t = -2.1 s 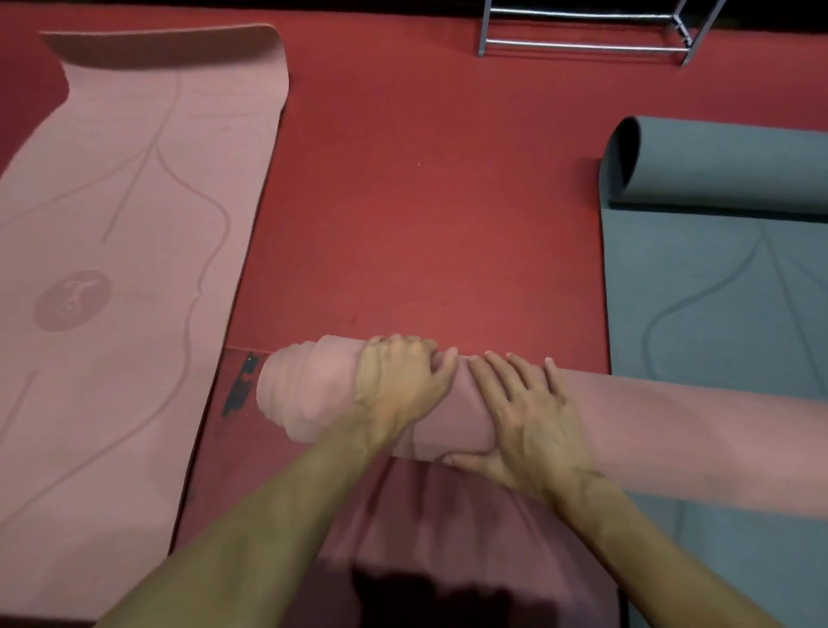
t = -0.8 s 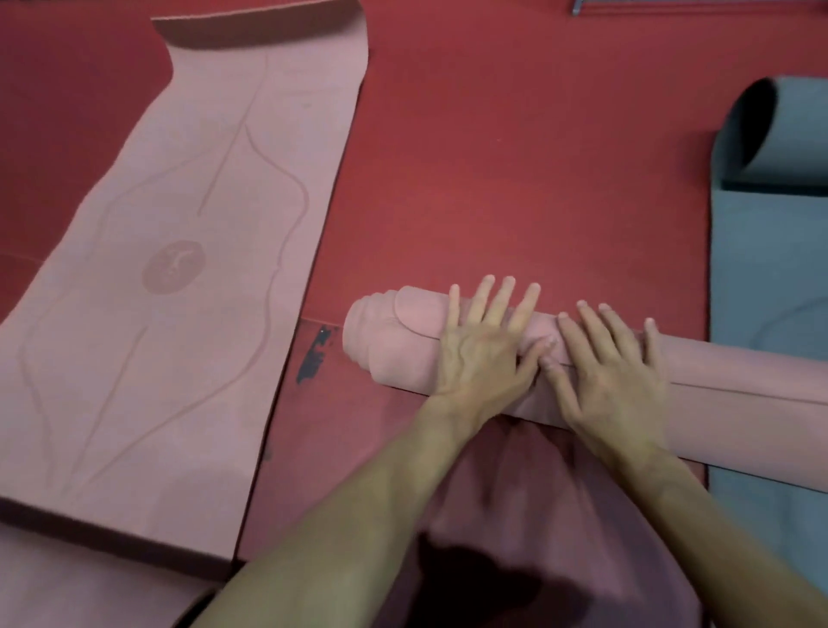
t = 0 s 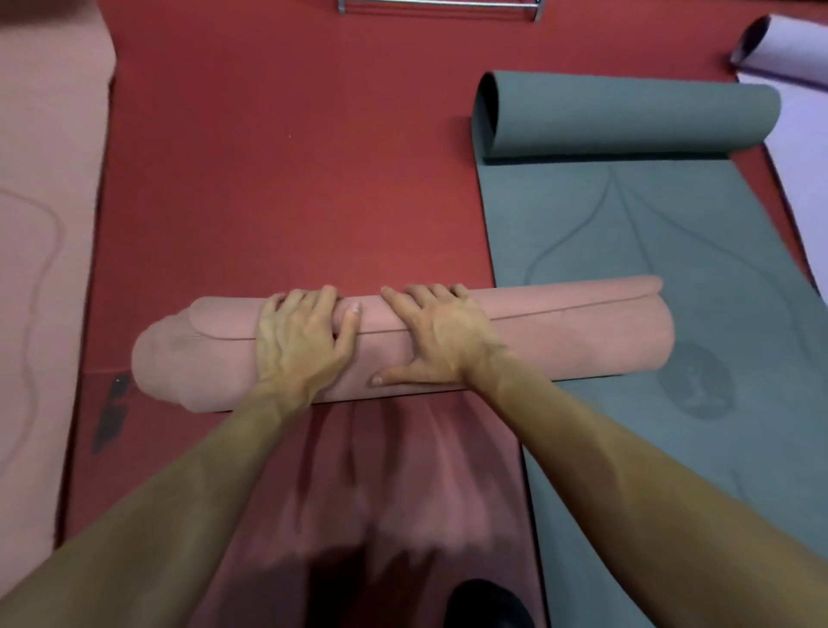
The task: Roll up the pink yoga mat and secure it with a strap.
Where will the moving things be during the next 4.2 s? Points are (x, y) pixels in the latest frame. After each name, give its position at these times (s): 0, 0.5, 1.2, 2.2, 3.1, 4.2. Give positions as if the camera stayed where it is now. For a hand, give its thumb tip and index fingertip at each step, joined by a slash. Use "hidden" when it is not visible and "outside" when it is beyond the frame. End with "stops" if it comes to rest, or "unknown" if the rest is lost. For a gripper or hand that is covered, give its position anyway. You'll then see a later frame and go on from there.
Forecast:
pink yoga mat: (408, 344) (480, 366) (454, 370) (473, 383) (539, 374) outside
left hand: (349, 305)/(329, 310) (416, 332)/(405, 307) (513, 366)/(507, 335) (612, 412)/(618, 367) (642, 449)/(705, 397) outside
right hand: (375, 377)/(391, 284) (432, 392)/(457, 322) (536, 360)/(562, 330) (623, 424)/(637, 379) (769, 573)/(822, 559) outside

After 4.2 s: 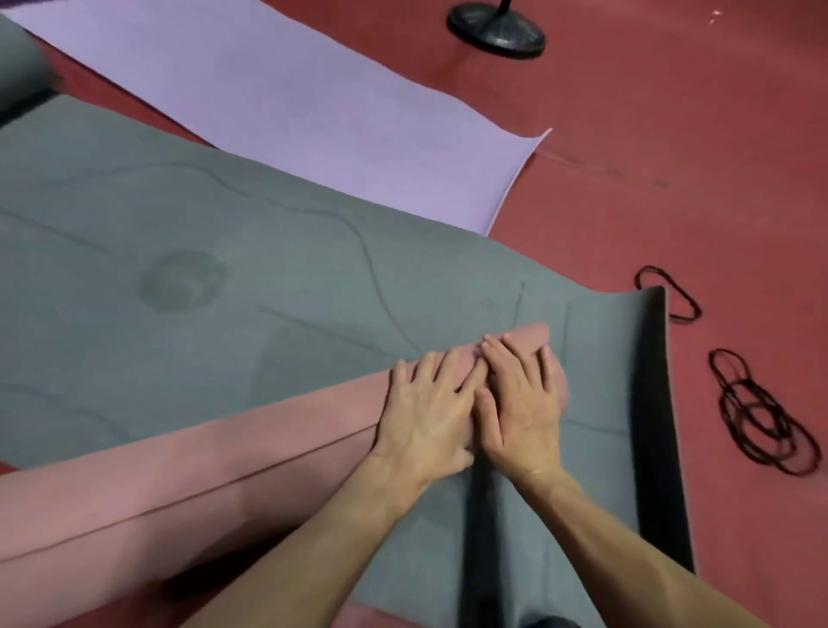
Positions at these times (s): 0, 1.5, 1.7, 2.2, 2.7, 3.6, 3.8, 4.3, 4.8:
pink yoga mat: (239, 473) (377, 434) (396, 420) (415, 416) (404, 427) (344, 458) (333, 462) (328, 455) (328, 452)
black elastic loop strap: (763, 421) (763, 421) (763, 421) (763, 421) (748, 414) (617, 340) (569, 358) (571, 377) (578, 380)
black elastic loop strap: (737, 386) (737, 386) (737, 386) (737, 386) (737, 386) (714, 375) (692, 395) stops
left hand: (461, 453)/(474, 364) (584, 383)/(554, 357) (612, 382)/(576, 352) (613, 386)/(563, 367) (612, 394)/(578, 357) (576, 456)/(546, 371) (549, 465)/(542, 360) (550, 465)/(529, 365) (550, 464)/(525, 369)
right hand: (482, 385)/(484, 349) (579, 380)/(573, 350) (600, 370)/(603, 342) (720, 414)/(726, 419) (718, 429)/(723, 430) (573, 366)/(571, 350) (567, 361)/(564, 347) (561, 391)/(560, 377) (574, 405)/(584, 382)

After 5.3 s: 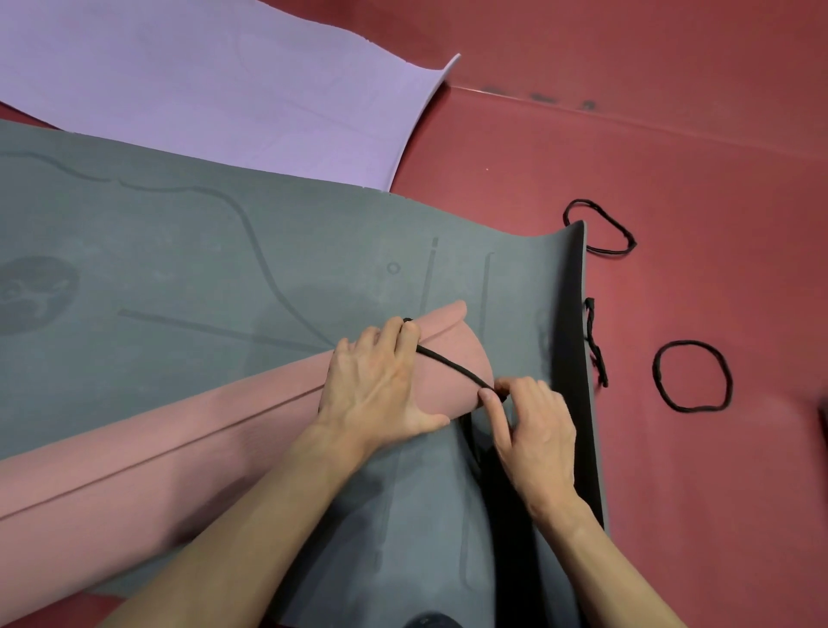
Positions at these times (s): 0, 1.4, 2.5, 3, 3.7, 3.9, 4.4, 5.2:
pink yoga mat: (175, 464) (162, 451) (154, 442) (127, 432) (100, 481) (84, 482) (64, 482) (130, 482)
black elastic loop strap: (453, 365) (428, 354) (406, 338) (378, 310) (364, 341) (365, 347) (337, 387) (315, 441)
left hand: (448, 420)/(404, 341) (449, 372)/(402, 308) (427, 349)/(389, 269) (432, 338)/(348, 254) (381, 398)/(348, 288) (365, 414)/(313, 295) (330, 422)/(286, 322) (326, 468)/(305, 340)
right hand: (489, 390)/(499, 394) (430, 425)/(436, 405) (426, 358)/(436, 341) (426, 326)/(410, 324) (374, 391)/(364, 331) (415, 403)/(378, 311) (372, 430)/(313, 299) (388, 470)/(305, 338)

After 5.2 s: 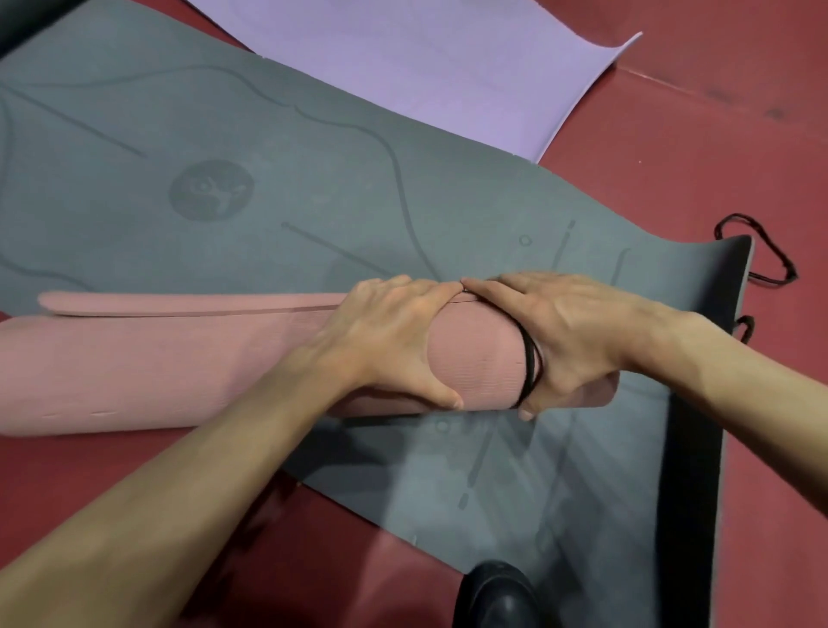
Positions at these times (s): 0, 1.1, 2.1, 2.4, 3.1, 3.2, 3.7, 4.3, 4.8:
pink yoga mat: (304, 360) (295, 411) (268, 424) (178, 457) (179, 440) (189, 433) (217, 408) (235, 382) (255, 361)
black elastic loop strap: (530, 356) (479, 410) (407, 463) (281, 534) (276, 523) (278, 502) (286, 463) (307, 430) (324, 415)
left hand: (464, 399)/(461, 282) (410, 450)/(360, 382) (439, 534)/(363, 466) (216, 534)/(142, 496) (275, 550)/(191, 489) (256, 510)/(204, 460) (280, 489)/(245, 438) (296, 488)/(228, 444) (307, 447)/(272, 420)
right hand: (520, 418)/(463, 280) (460, 481)/(410, 338) (379, 467)/(364, 350) (246, 539)/(276, 421) (235, 475)/(244, 395) (250, 498)/(255, 393) (270, 434)/(275, 377) (301, 417)/(301, 345) (293, 380)/(346, 322)

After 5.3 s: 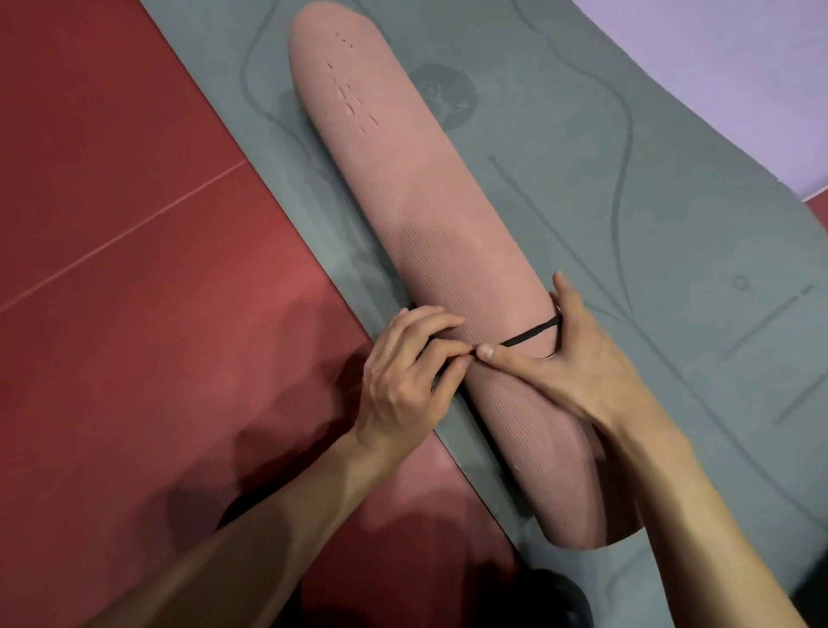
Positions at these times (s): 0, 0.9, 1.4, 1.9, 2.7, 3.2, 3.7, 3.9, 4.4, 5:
pink yoga mat: (459, 265) (455, 273) (458, 280) (462, 277) (458, 269) (446, 272) (438, 273) (445, 277) (408, 283) (320, 301)
black elastic loop strap: (511, 341) (481, 323) (474, 296) (475, 293) (461, 260) (445, 247) (439, 231) (446, 230) (444, 248) (327, 304)
left hand: (459, 344)/(455, 347) (430, 335)/(424, 328) (414, 316)/(409, 320) (419, 353)/(416, 352) (403, 292)/(402, 280) (410, 256)/(409, 257) (423, 265)/(413, 214) (420, 248)/(416, 229) (461, 241)/(450, 242) (332, 295)/(330, 289)
right hand: (481, 351)/(556, 270) (529, 336)/(526, 301) (541, 261)/(541, 267) (537, 303)/(524, 287) (523, 252)/(509, 248) (478, 237)/(472, 237) (433, 251)/(456, 204) (471, 245)/(465, 216) (449, 255)/(439, 248) (339, 289)/(343, 287)

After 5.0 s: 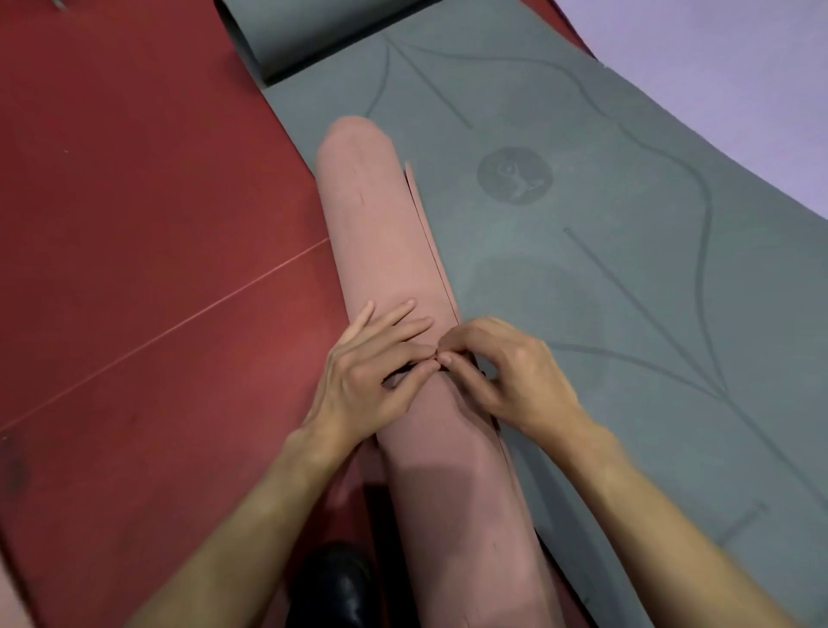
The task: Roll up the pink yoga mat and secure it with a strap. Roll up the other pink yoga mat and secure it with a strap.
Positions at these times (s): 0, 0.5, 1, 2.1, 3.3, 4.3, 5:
pink yoga mat: (420, 363) (399, 370) (390, 362) (388, 360) (129, 277) (174, 338) (140, 366)
black elastic loop strap: (427, 365) (416, 377) (420, 341) (388, 333) (116, 262) (143, 304) (94, 335)
left hand: (431, 357)/(428, 351) (431, 381)/(422, 366) (402, 337)/(394, 330) (376, 350)/(347, 300) (124, 300)/(103, 299) (148, 496)/(149, 482) outside
right hand: (442, 353)/(441, 351) (438, 370)/(437, 365) (454, 367)/(448, 352) (384, 363)/(429, 307) (124, 307)/(165, 222) (175, 415)/(166, 383) outside/(94, 584)

